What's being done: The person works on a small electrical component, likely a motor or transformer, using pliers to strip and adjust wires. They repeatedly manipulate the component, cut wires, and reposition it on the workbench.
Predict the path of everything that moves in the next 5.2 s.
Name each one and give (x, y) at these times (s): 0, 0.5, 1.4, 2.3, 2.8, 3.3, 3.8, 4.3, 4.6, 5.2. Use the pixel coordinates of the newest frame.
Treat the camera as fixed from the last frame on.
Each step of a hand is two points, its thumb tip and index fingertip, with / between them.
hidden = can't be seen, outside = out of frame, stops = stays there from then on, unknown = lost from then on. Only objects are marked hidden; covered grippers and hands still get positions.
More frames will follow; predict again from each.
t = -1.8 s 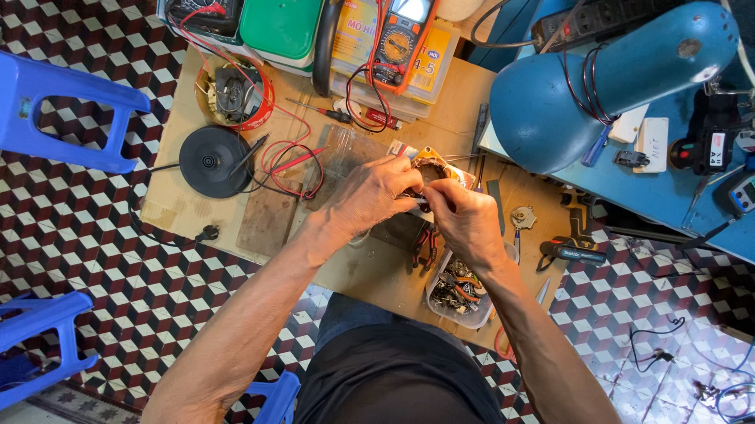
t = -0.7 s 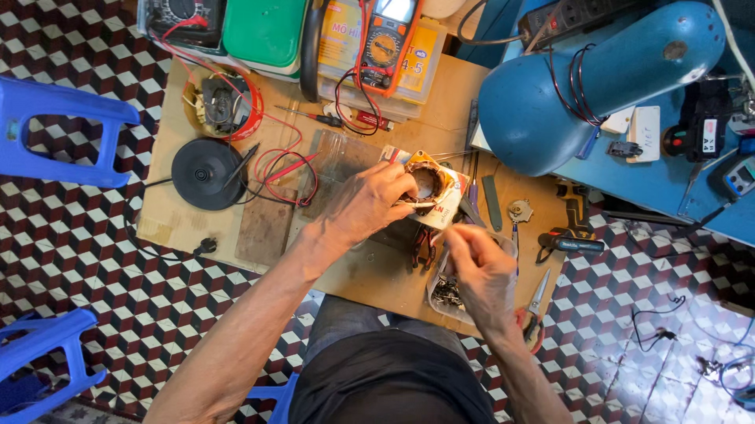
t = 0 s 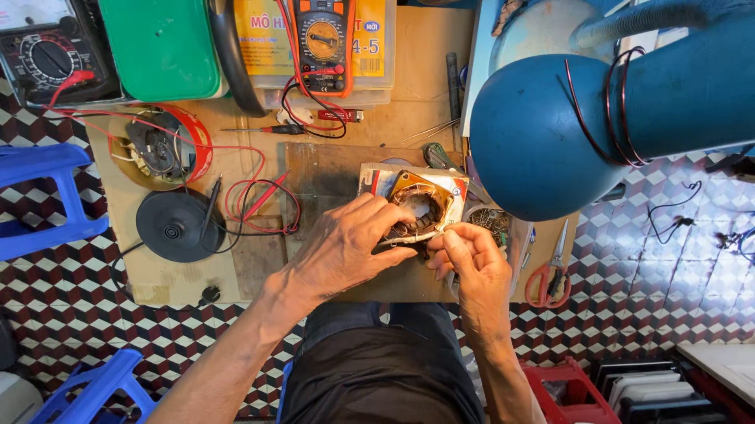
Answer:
left hand: (409, 256)/(406, 218) (415, 251)/(408, 220) (413, 250)/(407, 213) (390, 253)/(376, 237) (395, 261)/(381, 242) (388, 254)/(386, 244) (390, 257)/(390, 246) (389, 254)/(389, 244) (389, 254)/(389, 244) (400, 252)/(393, 245)
right hand: (452, 235)/(446, 231) (442, 231)/(440, 227) (440, 229)/(435, 226) (460, 221)/(449, 221) (444, 211)/(446, 210) (450, 218)/(450, 211) (451, 219)/(452, 211) (452, 225)/(451, 216) (434, 236)/(449, 215) (431, 234)/(443, 217)

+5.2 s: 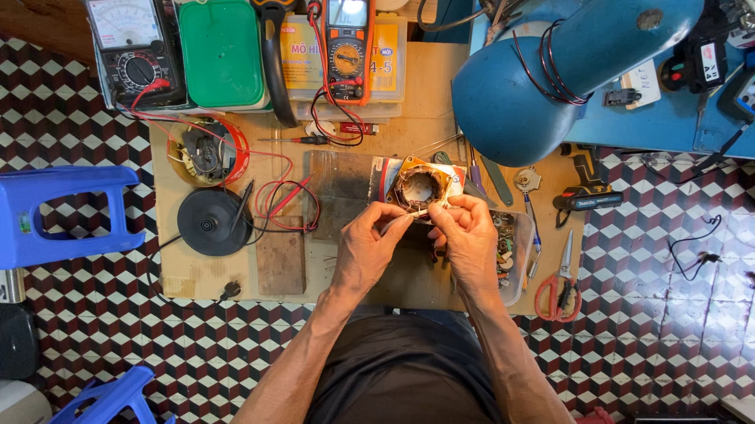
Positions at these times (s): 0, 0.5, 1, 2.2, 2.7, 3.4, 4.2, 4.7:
grey-white sleeved lead cable: (387, 225) (384, 225) (384, 226) (384, 226) (401, 216) (405, 216) (406, 221) (400, 220)
left hand: (409, 220)/(404, 216) (400, 219)/(400, 216) (396, 218)/(397, 216) (399, 220)/(398, 217) (406, 213)/(408, 217) (404, 213)/(405, 217) (428, 221)/(423, 208) (413, 221)/(406, 204)
right hand: (436, 208)/(448, 199) (433, 216)/(426, 219) (433, 215)/(426, 217) (435, 208)/(430, 216) stops

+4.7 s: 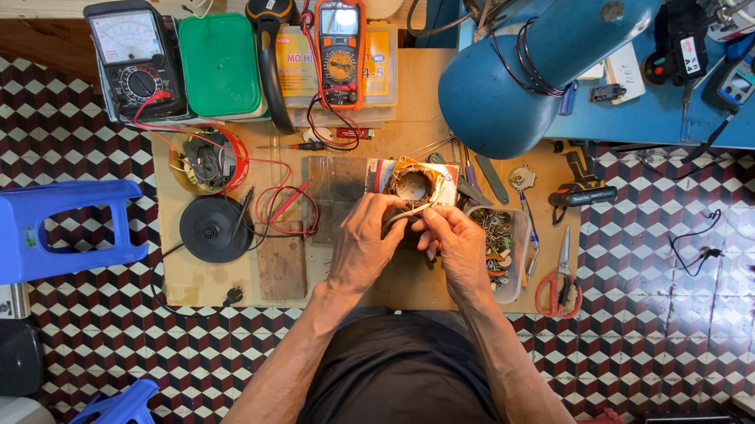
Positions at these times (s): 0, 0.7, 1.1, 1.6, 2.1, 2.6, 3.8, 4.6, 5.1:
grey-white sleeved lead cable: (392, 221) (389, 220) (389, 215) (376, 234) (362, 254) (356, 253) (353, 249) (363, 251) (361, 251)
right hand: (430, 213)/(422, 214) (410, 221)/(404, 221) (411, 220)/(406, 219) (419, 211)/(421, 201) (416, 212)/(416, 205) (407, 220)/(414, 217) (415, 213)/(414, 212) (450, 242)/(451, 217) (390, 305)/(393, 285)

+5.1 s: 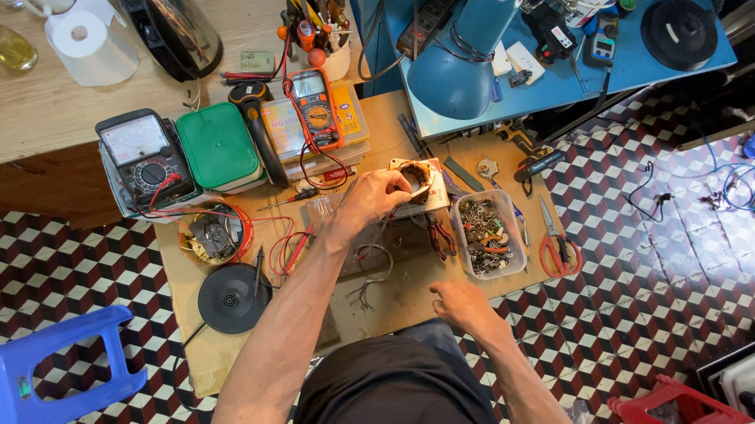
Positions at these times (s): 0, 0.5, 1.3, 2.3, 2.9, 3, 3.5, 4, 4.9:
orange-handled cutting pliers: (486, 245) (486, 245) (486, 245) hidden (469, 223) (467, 222) (482, 248) (495, 232) (479, 220)
left hand: (406, 198)/(404, 191) (405, 198)/(402, 193) (408, 202)/(408, 188) (406, 191)/(389, 166) (391, 236)/(379, 225) (400, 223)/(391, 211) (484, 256)/(469, 250) (516, 253)/(500, 247) (508, 249)/(493, 228)
right hand: (425, 290)/(421, 276) (440, 189)/(430, 200) (521, 276)/(512, 281) (484, 242)/(478, 235) (475, 237)/(475, 240) (471, 235)/(470, 239) (481, 249)/(493, 263) (493, 236)/(487, 245) (479, 216)/(460, 222)

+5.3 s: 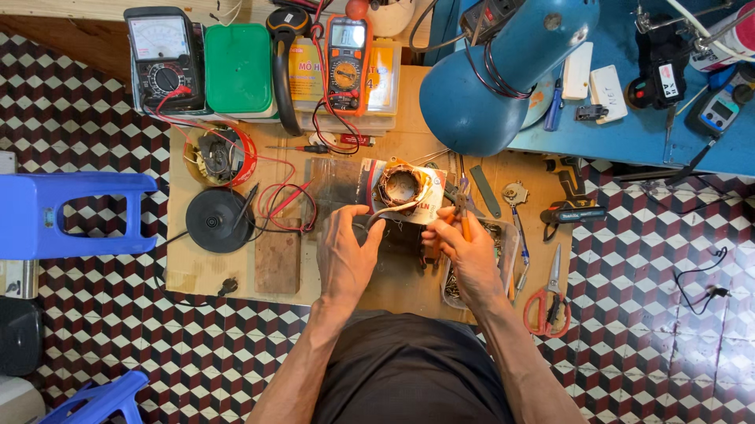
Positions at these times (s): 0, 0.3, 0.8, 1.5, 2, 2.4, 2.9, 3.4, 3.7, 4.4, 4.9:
orange-handled cutting pliers: (462, 214) (454, 200) (444, 191) (442, 188) (431, 212) (429, 223) stops
grey-white sleeved lead cable: (370, 224) (374, 222) (384, 229) (386, 235) (347, 228) (349, 229) (349, 236) (379, 226) (380, 227) (349, 228) (348, 230)
left hand: (381, 223)/(364, 210) (381, 223)/(371, 212) (381, 224)/(380, 211) (392, 224)/(392, 209) (405, 209)/(407, 201) (404, 210)/(404, 200) (401, 209)/(404, 204) (398, 208)/(402, 203) (400, 208)/(402, 204) (402, 212)/(404, 204) (404, 215)/(405, 203)
right hand: (440, 221)/(439, 212) (430, 204)/(433, 197) (424, 202)/(425, 198) (423, 203)/(425, 198) (425, 227)/(416, 222) (423, 239)/(416, 236) (424, 242)/(420, 233) (420, 238)/(420, 225) (420, 240)/(420, 226) (421, 238)/(418, 231) (419, 238)/(424, 251)

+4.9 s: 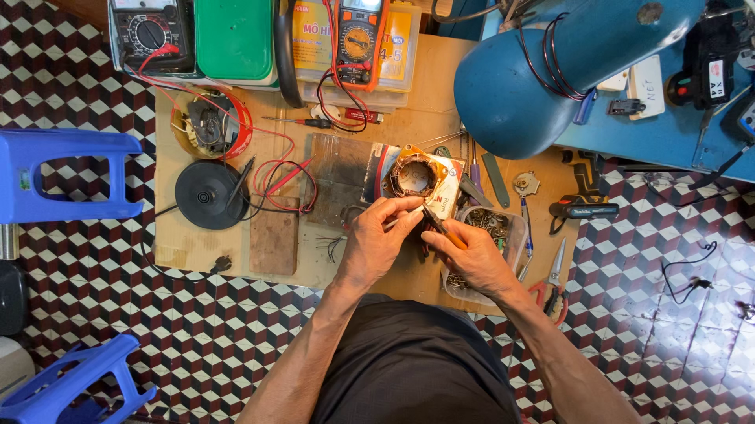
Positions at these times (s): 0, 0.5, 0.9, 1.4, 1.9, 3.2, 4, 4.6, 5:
orange-handled cutting pliers: (442, 228) (441, 233) (470, 237) (466, 233) (458, 223) (446, 227) (449, 226) (489, 264) (491, 258)
grey-white sleeved lead cable: (350, 219) (350, 220) (357, 228) (384, 228) (386, 218) (339, 248) (339, 248) (339, 244) (267, 276)
left hand: (417, 216)/(419, 201) (408, 218)/(408, 209) (371, 240)/(367, 235) (406, 223)/(387, 202) (404, 216)/(400, 208) (410, 211)/(418, 202) (412, 213)/(421, 202) (271, 208)/(283, 198) (193, 240)/(206, 223)
right hand: (429, 237)/(434, 250) (429, 242)/(437, 244) (457, 245)/(464, 260) (457, 240)/(466, 259) (453, 237)/(459, 242) (445, 242)/(443, 216) (440, 237)/(441, 233) (479, 265)/(497, 272) (481, 275)/(505, 259)

